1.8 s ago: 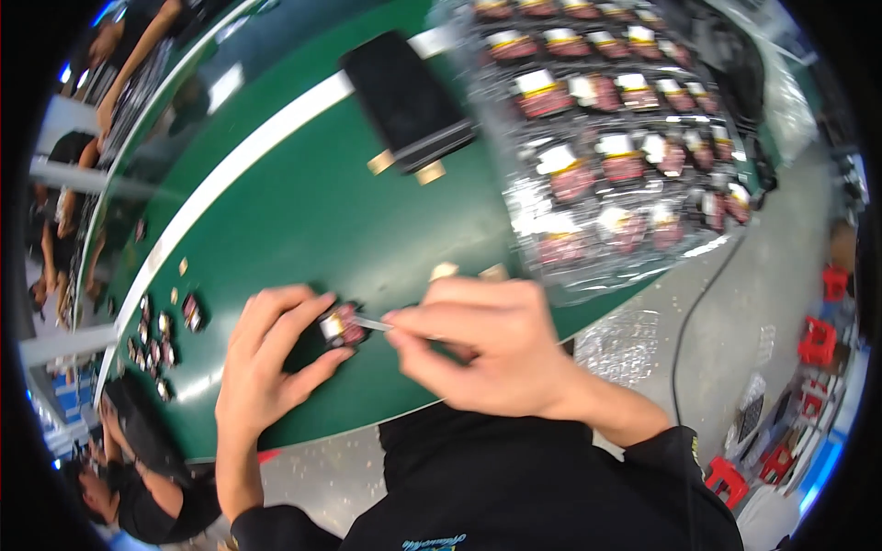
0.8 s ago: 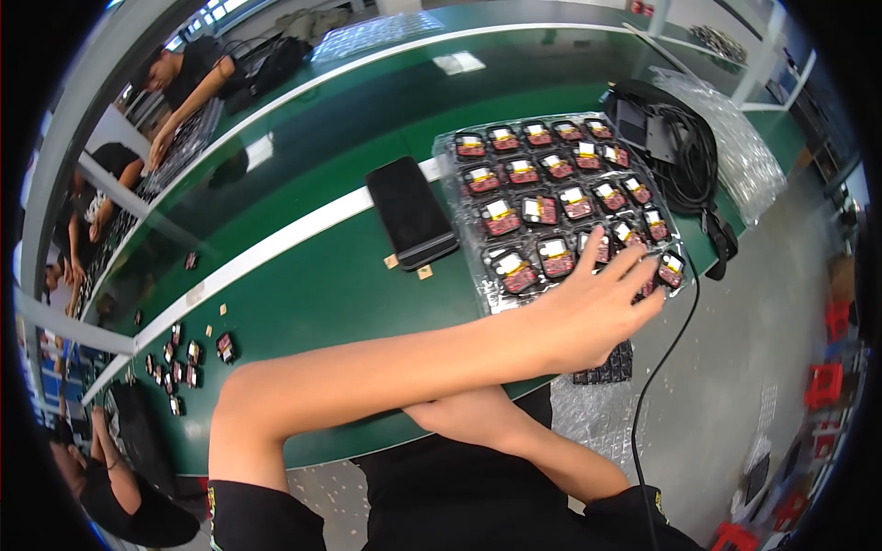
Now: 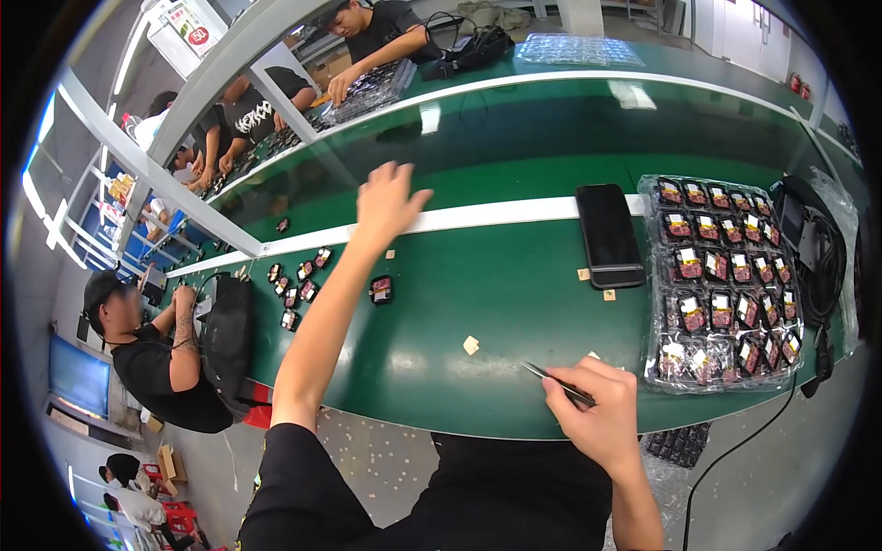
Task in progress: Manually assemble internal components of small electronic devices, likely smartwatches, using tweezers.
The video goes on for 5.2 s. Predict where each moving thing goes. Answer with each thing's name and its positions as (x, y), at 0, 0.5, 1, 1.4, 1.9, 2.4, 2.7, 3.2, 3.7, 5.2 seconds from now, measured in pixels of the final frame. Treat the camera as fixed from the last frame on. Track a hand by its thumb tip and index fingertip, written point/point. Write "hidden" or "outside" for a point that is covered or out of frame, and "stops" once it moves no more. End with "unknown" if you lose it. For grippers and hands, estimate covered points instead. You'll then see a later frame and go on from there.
metal tweezers: (558, 384) (571, 383) (565, 376) (560, 375) (560, 373) (551, 368) (551, 373) (556, 375) stops
open smartwatch case with red board: hidden (510, 326) (518, 351) (515, 366) (515, 364) (514, 365) (509, 367) stops
left hand: (424, 190)/(411, 168) (502, 350)/(536, 306) (502, 374)/(520, 331) (501, 394)/(521, 344) (497, 397)/(519, 339) (492, 397)/(512, 342) (485, 400)/(509, 347) (488, 399)/(509, 348) stops

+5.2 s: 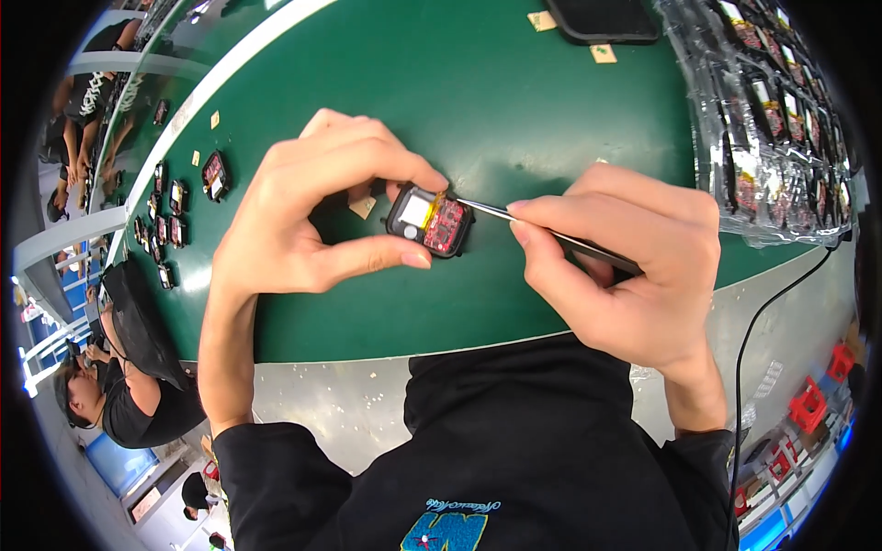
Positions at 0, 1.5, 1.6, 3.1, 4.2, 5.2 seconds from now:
metal tweezers: (544, 231) (554, 264) (556, 265) (544, 212) (528, 218) (530, 221)
open smartwatch case with red board: hidden (187, 87) (186, 86) (449, 210) (442, 223) (438, 225)
left hand: (419, 278)/(428, 184) (200, 81)/(188, 74) (202, 77)/(192, 64) (445, 275)/(444, 161) (421, 296)/(435, 178) (427, 293)/(433, 186)
right hand: (537, 228)/(520, 214) (537, 267)/(531, 245) (538, 266)/(532, 243) (540, 214)/(524, 192) (542, 221)/(521, 199) (540, 223)/(517, 204)

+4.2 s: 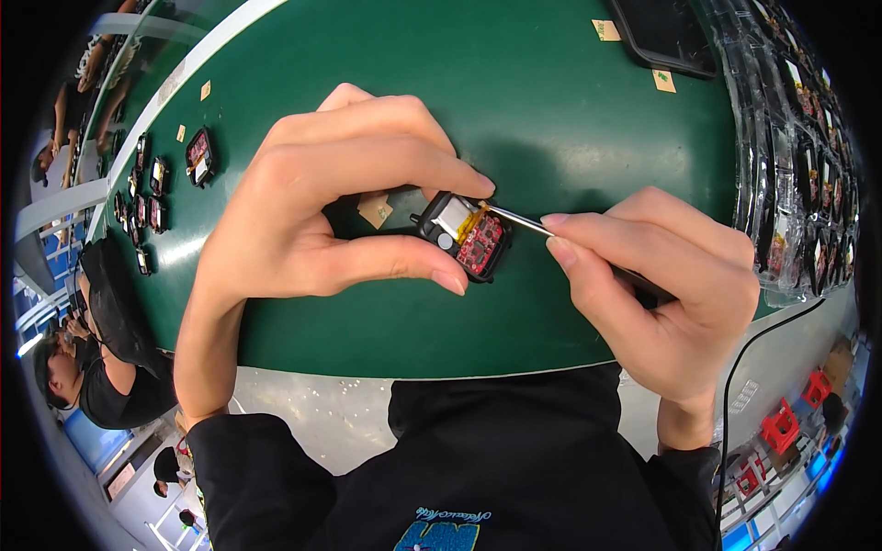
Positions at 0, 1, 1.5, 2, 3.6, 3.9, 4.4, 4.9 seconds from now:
metal tweezers: (562, 242) (565, 246) (561, 245) (585, 272) (583, 272) (590, 275) (602, 286) (607, 275)
open smartwatch case with red board: hidden hidden hidden hidden (164, 58) (195, 18) (439, 148) (492, 210)
left hand: (434, 316)/(461, 183) (440, 314)/(458, 192) (442, 316)/(459, 191) (441, 283)/(464, 179) (174, 52)/(161, 67) (211, 11)/(196, 15) (421, 199)/(463, 99) (471, 269)/(509, 150)
right hand: (575, 246)/(560, 222) (573, 248)/(556, 228) (575, 246)/(558, 229) (591, 272)/(584, 248) (571, 273)/(573, 249) (578, 274)/(579, 253) (587, 277)/(588, 253) (595, 277)/(600, 250)

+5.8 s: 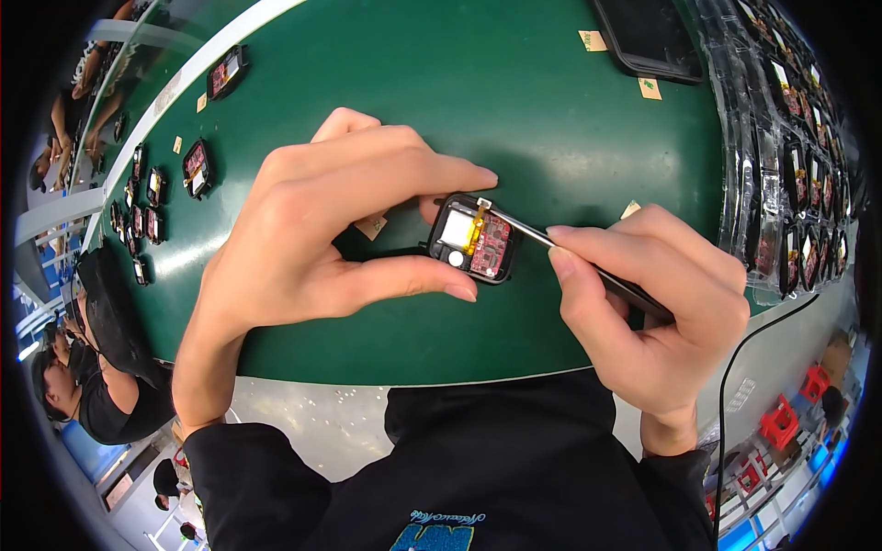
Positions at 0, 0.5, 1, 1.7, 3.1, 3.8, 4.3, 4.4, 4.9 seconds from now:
open smartwatch case with red board: (474, 238) (468, 243) (463, 250) (461, 253) (394, 219) (293, 175) (332, 179) (361, 179) (430, 226)
clear plastic tray: hidden hidden hidden hidden (672, 348) (612, 334) (633, 318) (658, 325) hidden
left hand: (444, 311)/(458, 191) (434, 311)/(455, 197) (430, 325)/(456, 202) (437, 319)/(456, 206) (396, 265)/(376, 163) (292, 196)/(270, 140) (334, 205)/(308, 144) (360, 209)/(330, 151) (426, 255)/(418, 188)
right hand: (573, 258)/(563, 232) (573, 253)/(562, 226) (570, 264)/(559, 241) (567, 262)/(553, 241) (647, 342)/(646, 345) (622, 289)/(611, 300) (639, 326)/(636, 329) (657, 357)/(655, 358) unknown

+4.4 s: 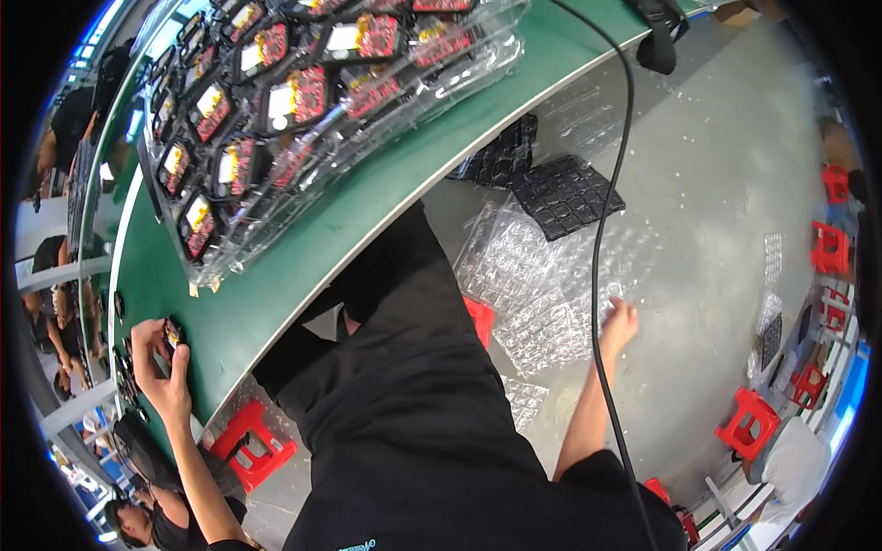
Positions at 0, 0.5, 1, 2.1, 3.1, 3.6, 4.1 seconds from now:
open smartwatch case with red board: (172, 333) (196, 339) (134, 324) (184, 27) (188, 39) stops
open smartwatch case with red board: hidden (56, 333) (56, 333) (56, 333) (56, 333) (68, 321) (92, 372)
clear plastic tray: (593, 269) hidden (296, 44) (290, 69) stops
left hand: (184, 345)/(162, 326) (212, 354)/(186, 326) (158, 334)/(123, 305) (199, 49)/outside (127, 183)/(120, 153) (140, 261)/(122, 238) (195, 334)/(172, 296)

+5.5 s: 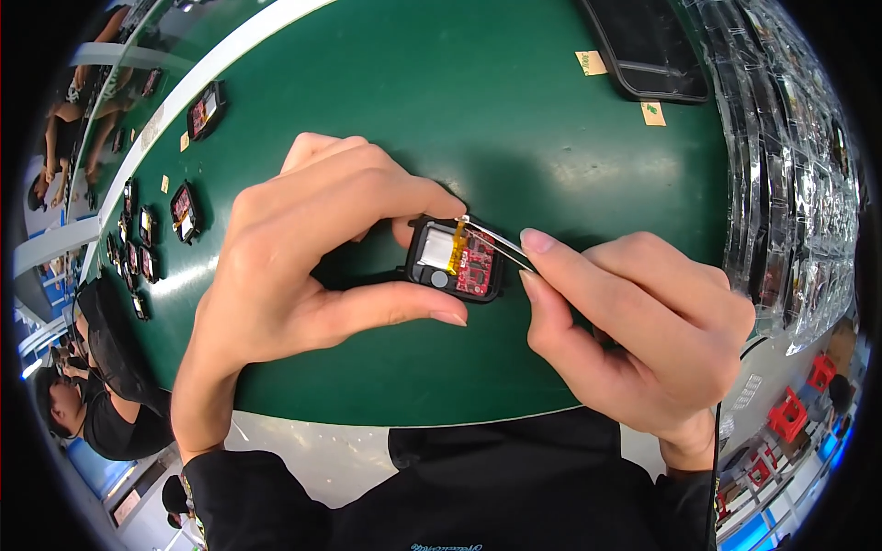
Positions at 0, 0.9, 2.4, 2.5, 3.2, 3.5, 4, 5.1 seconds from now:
metal tweezers: (540, 267) (540, 275) (561, 308) (560, 304) (576, 294) (595, 290) (584, 297) (525, 259)
open smartwatch case with red board: (456, 259) (438, 277) hidden hidden (830, 136) (830, 136) (830, 136) hidden
open smartwatch case with red board: (152, 83) (152, 83) (152, 83) (152, 83) (218, 24) (425, 189) (464, 246) (454, 263)
left hand: (440, 337)/(436, 205) (420, 363)/(437, 224) unknown
right hand: (552, 271)/(538, 236) (558, 277)/(535, 248) (536, 306)/(529, 275) (534, 305)/(528, 274) (559, 290)/(557, 263) (571, 282)/(571, 253) (575, 289)/(569, 260) (547, 268)/(528, 240)

